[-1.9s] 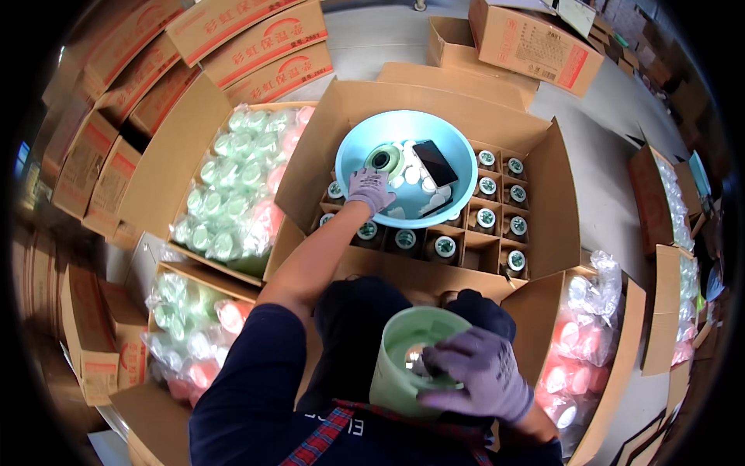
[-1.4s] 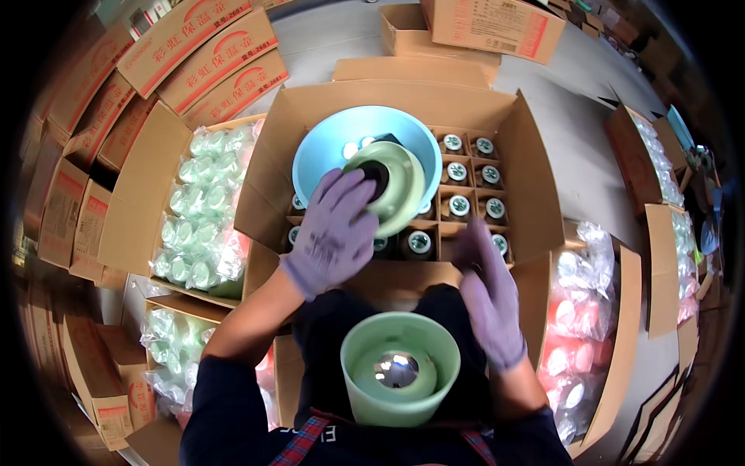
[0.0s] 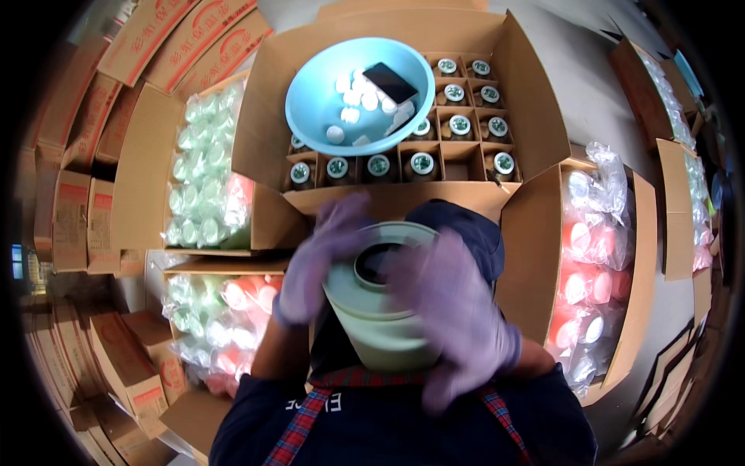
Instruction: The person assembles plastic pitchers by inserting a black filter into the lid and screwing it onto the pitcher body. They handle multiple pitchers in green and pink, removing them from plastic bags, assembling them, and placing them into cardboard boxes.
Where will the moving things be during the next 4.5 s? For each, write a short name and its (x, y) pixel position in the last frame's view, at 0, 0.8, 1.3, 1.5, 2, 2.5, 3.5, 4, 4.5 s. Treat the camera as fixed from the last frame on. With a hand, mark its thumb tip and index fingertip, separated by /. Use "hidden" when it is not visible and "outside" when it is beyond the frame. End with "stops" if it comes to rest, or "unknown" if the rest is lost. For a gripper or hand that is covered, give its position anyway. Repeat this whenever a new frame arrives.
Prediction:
green plastic pitcher: (388, 312) (386, 308) (385, 386) (413, 384) (418, 345) (418, 360) (412, 377) (420, 358) (413, 371)
green round lid with black center: (380, 268) (383, 268) (391, 408) (429, 409) (451, 349) (453, 366) (441, 391) (460, 365) (449, 382)
pronged tightening tool: hidden hidden (518, 204) (518, 204) (489, 170) (541, 354) (454, 427) (533, 356) (456, 401)
left hand: (347, 256)/(356, 213) (328, 244)/(340, 206) (409, 301)/(432, 274) (402, 312)/(419, 316) (382, 359)/(378, 326) (417, 327)/(429, 302) (422, 352)/(428, 322) (404, 361)/(394, 323) (420, 342)/(433, 320)
right hand: (431, 415)/(391, 331) (423, 398)/(407, 298) (416, 432)/(401, 422) (446, 421)/(440, 408) (478, 173)/(489, 174) (530, 375)/(550, 342) (471, 422)/(471, 411) (539, 378)/(534, 364) (485, 407)/(485, 399)

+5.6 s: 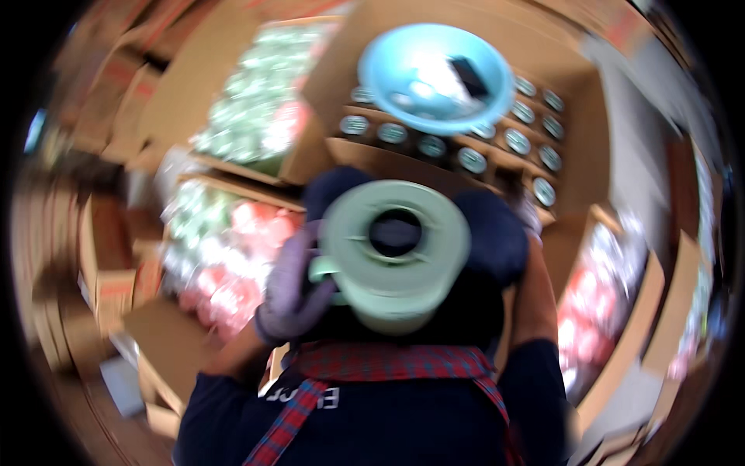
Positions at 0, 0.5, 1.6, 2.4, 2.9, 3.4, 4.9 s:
green plastic pitcher: (393, 270) (420, 276) (419, 271) (411, 283) (411, 283) (411, 283) (218, 255)
green round lid with black center: (396, 236) (394, 195) hidden hidden hidden hidden hidden
clear plastic bag: (249, 150) (249, 150) (228, 141) (454, 136) (434, 76) (452, 156) (212, 252)
left hand: (325, 277)/(325, 230) (398, 300)/(382, 287) (221, 133)/(215, 133) (344, 244)/(369, 109) (406, 108)/(401, 95) (358, 168)/(358, 163) (234, 279)/(232, 260)
right hand: (507, 202)/(515, 191) (535, 191)/(546, 181) (483, 249)/(482, 199) (546, 105)/(545, 97) (409, 163)/(478, 77) (483, 202)/(494, 171) (478, 339)/(472, 317)

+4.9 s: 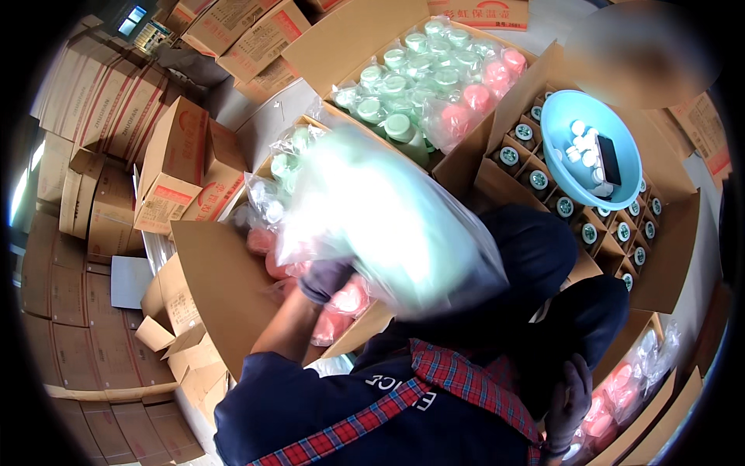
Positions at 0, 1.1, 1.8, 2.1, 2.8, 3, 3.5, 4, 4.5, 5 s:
green plastic pitcher: (390, 227) (348, 168) (375, 183) stops
clear plastic bag: (390, 221) (348, 168) (373, 182) stops
pink plastic pitcher: (386, 193) (386, 193) (383, 193) (375, 183) (610, 391) (581, 377) (525, 335) (555, 287) (600, 323) (559, 297)
clear plastic bag: (383, 195) (383, 195) (380, 192) (369, 179) (622, 392) (597, 366) (621, 380) (610, 404) stops
pink round lid with black center: hidden hidden hidden hidden hidden hidden hidden (573, 349) (663, 289) (577, 253)
pink cup-shaped cap: hidden (373, 199) (369, 190) (338, 151) (647, 368) (588, 344) (499, 254) (516, 193) (510, 362) hidden
left hand: (358, 251)/(361, 231) (358, 192)/(356, 195) (383, 229)/(387, 223) (353, 204)/(355, 187) (539, 370)/(558, 358) (536, 349)/(579, 297) (483, 287)/(507, 254) (498, 225)/(529, 214) (518, 317)/(535, 303) (541, 217)/(556, 194)
right hand: (562, 387)/(568, 367) (555, 354)/(558, 336) (546, 363)/(552, 345) (553, 363)/(559, 346) (615, 430)/(682, 360) (632, 395)/(647, 367) (591, 398)/(604, 403) (613, 442)/(616, 457) (669, 349)/(672, 302) (605, 294)/(625, 275)

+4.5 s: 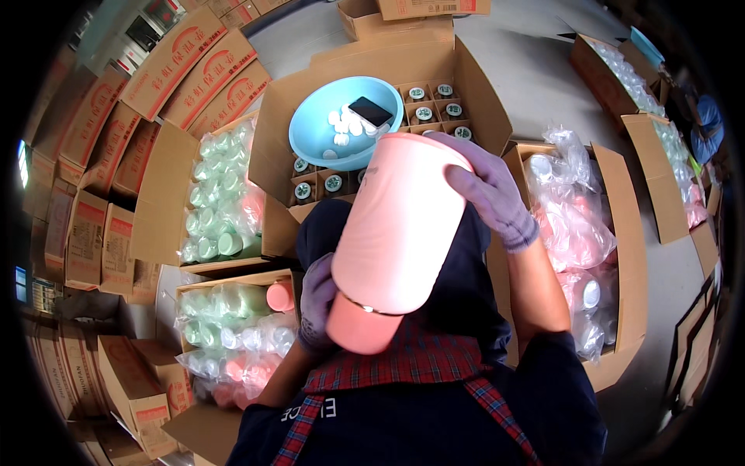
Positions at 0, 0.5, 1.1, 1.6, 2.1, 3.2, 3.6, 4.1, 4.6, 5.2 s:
pink plastic pitcher: (398, 231) (371, 249) (371, 249) (371, 249) (371, 249) (371, 249) (371, 249) (326, 204) (303, 223) (287, 223)
pink round lid with black center: (428, 144) (364, 208) (354, 164) (353, 150) (345, 146) (330, 147) stops
pink cup-shaped cap: (363, 325) hidden hidden hidden hidden hidden hidden (410, 215) (377, 224) (388, 310)
left hand: (352, 293)/(351, 273) (296, 226)/(296, 201) (318, 175)/(345, 151) (340, 152)/(335, 134) (354, 162)/(348, 141) (319, 136)/(320, 136) (329, 152)/(316, 143) (248, 207)/(264, 203) (232, 232)/(247, 226) (224, 228)/(248, 208)
right hand: (449, 169)/(422, 144) (418, 201)/(424, 170) (368, 118)/(360, 124) (355, 174)/(355, 130) (360, 150)/(372, 115) (396, 150)/(390, 162) (415, 159)/(407, 159) (438, 236)/(427, 178) (377, 262)/(388, 179) (395, 316)/(365, 296)

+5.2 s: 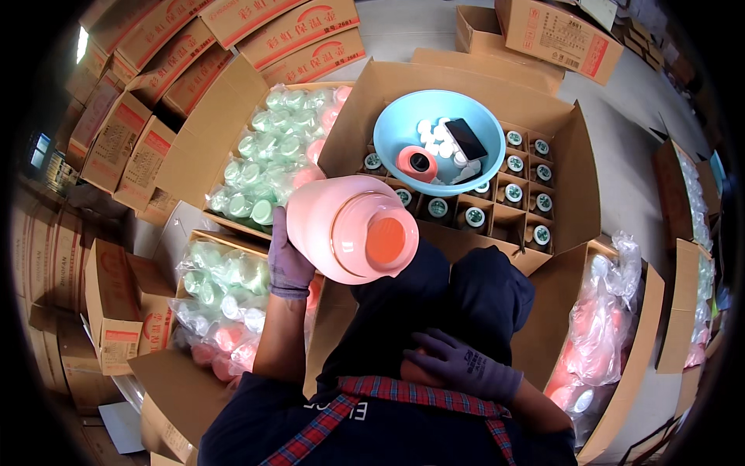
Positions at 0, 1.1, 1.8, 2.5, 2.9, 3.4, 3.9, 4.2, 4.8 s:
pink plastic pitcher: (347, 228) (338, 271) (344, 279) (375, 290) (407, 272) (460, 273) (467, 262) (464, 268) (460, 280)
small metal blade: hidden hidden hidden (491, 319) (505, 303) (513, 294) hidden hidden hidden
left hand: (276, 209)/(310, 196) (276, 277)/(287, 240) (282, 264)/(297, 253) (323, 234)/(344, 241) (388, 208)/(380, 181) (423, 292)/(453, 232) (438, 264)/(466, 208) (439, 275)/(459, 216) (429, 319)/(445, 263)
right hand: (425, 376)/(406, 349) (413, 262)/(411, 251) (461, 172)/(461, 170) (498, 331)/(495, 308) (502, 316)/(508, 290) (514, 316)/(522, 290) (518, 300)/(523, 277) (516, 304)/(522, 283) (502, 317)/(503, 296)

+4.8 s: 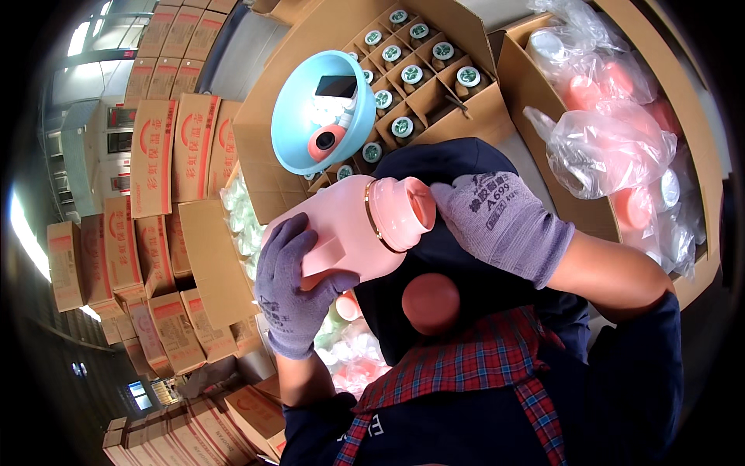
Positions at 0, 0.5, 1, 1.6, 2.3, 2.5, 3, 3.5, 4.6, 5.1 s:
pink plastic pitcher: (349, 227) (348, 223) (352, 238) (353, 262) (342, 214) (348, 208) (351, 219) (352, 240) (312, 226) (325, 281)
small metal blade: hidden hidden (426, 200) hidden hidden hidden hidden hidden (483, 176) (303, 214)
left hand: (359, 277)/(310, 235) (340, 265)/(303, 223) (373, 288)/(322, 258) (378, 302)/(360, 307) (326, 259)/(298, 253) (327, 252)/(296, 240) (347, 264)/(313, 263) (367, 287)/(347, 300) (319, 283)/(301, 284) (330, 322)/(308, 301)
right hand: (433, 212)/(421, 191) (430, 202)/(432, 178) (435, 222)/(433, 206) (462, 274)/(464, 279) (467, 211)/(421, 184) (455, 191)/(409, 161) (453, 202)/(420, 167) (462, 230)/(437, 219) (490, 189)/(476, 176) (328, 246)/(299, 217)

